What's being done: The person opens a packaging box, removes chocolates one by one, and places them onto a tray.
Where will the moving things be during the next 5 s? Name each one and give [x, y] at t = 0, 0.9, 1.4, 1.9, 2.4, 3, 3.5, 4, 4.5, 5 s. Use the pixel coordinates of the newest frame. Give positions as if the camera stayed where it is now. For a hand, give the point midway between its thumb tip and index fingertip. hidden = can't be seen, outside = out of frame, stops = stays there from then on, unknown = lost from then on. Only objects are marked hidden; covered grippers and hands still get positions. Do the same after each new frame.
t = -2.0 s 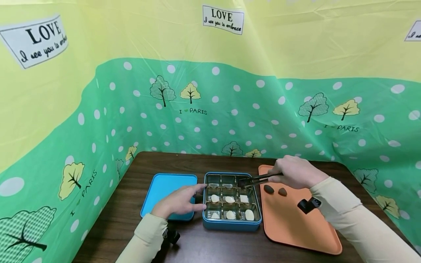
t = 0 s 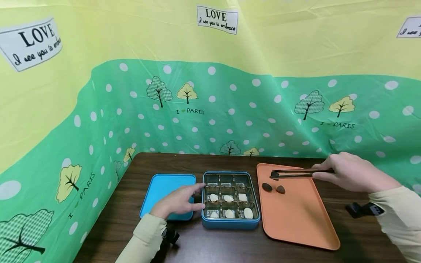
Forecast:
dark tongs: [301, 173] [320, 188] [319, 188] [315, 179] [289, 175] [261, 174] [235, 184] [229, 188] stops
square dark chocolate: [275, 175] [296, 191] stops
right hand: [319, 177] [339, 192] [339, 191] [334, 183] [307, 177] [276, 177] [263, 189] [249, 185] [242, 186] [243, 189]

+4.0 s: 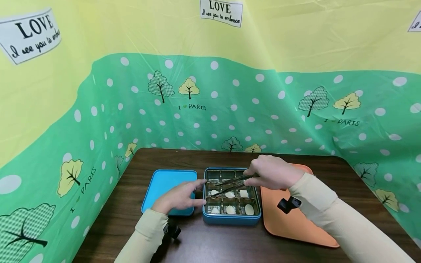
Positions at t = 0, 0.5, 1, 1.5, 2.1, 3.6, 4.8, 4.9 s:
dark tongs: [231, 185] [230, 184] [228, 185] [228, 186] [229, 186] [239, 173] [290, 184] [291, 187]
oval white chocolate: [214, 193] [214, 193] [214, 193] [214, 193] [214, 194] [220, 180] [268, 189] [269, 192]
right hand: [251, 182] [244, 183] [245, 187] [245, 190] [243, 188] [256, 174] [309, 189] [310, 192]

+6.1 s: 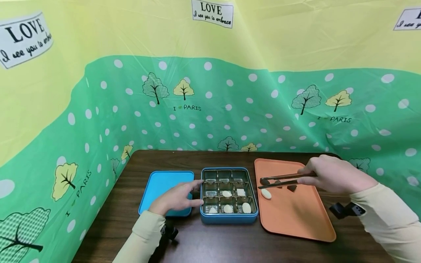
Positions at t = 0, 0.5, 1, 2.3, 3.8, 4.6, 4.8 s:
dark tongs: [287, 180] [274, 174] [250, 178] [241, 185] [241, 186] [243, 180] [246, 177]
oval white chocolate: [226, 194] [226, 194] [226, 194] [226, 194] [225, 193] [226, 187] [228, 184]
right hand: [304, 183] [290, 177] [272, 184] [261, 186] [255, 186] [266, 183] [270, 180]

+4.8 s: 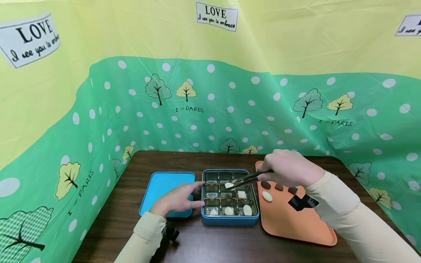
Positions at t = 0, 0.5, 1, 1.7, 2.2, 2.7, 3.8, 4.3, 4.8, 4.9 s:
dark tongs: [248, 179] [264, 177] [284, 182] [301, 192] [301, 193] [303, 192] [275, 184] [264, 186] [260, 187] [260, 187]
oval white chocolate: [230, 186] [244, 182] [262, 186] [281, 195] [281, 197] stops
right hand: [272, 183] [286, 182] [304, 187] [323, 196] [323, 197] [323, 195] [295, 191] [283, 191] [279, 192] [277, 192]

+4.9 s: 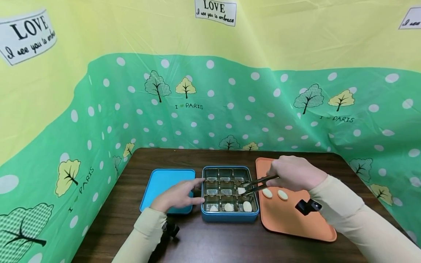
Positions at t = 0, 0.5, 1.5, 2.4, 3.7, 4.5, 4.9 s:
dark tongs: [259, 184] [257, 185] [258, 185] [264, 179] [299, 182] [319, 193] [318, 193]
square white chocolate: [241, 191] [241, 192] [241, 191] [243, 184] [276, 185] [297, 196] [296, 196]
right hand: [277, 189] [274, 190] [276, 189] [283, 185] [321, 187] [341, 195] [340, 195]

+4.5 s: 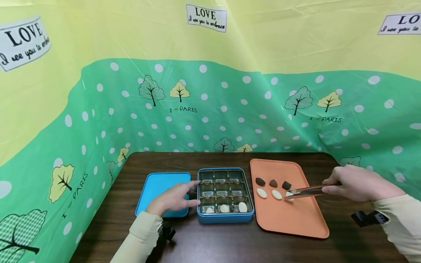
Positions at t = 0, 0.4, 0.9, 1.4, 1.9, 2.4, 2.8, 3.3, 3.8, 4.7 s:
dark tongs: [310, 191] [309, 190] [309, 190] [310, 186] [283, 180] [252, 180] [232, 190] [227, 191] [224, 193] [221, 195]
right hand: [331, 192] [330, 192] [330, 191] [329, 188] [302, 185] [268, 183] [256, 192] [246, 189] [240, 188] [236, 194]

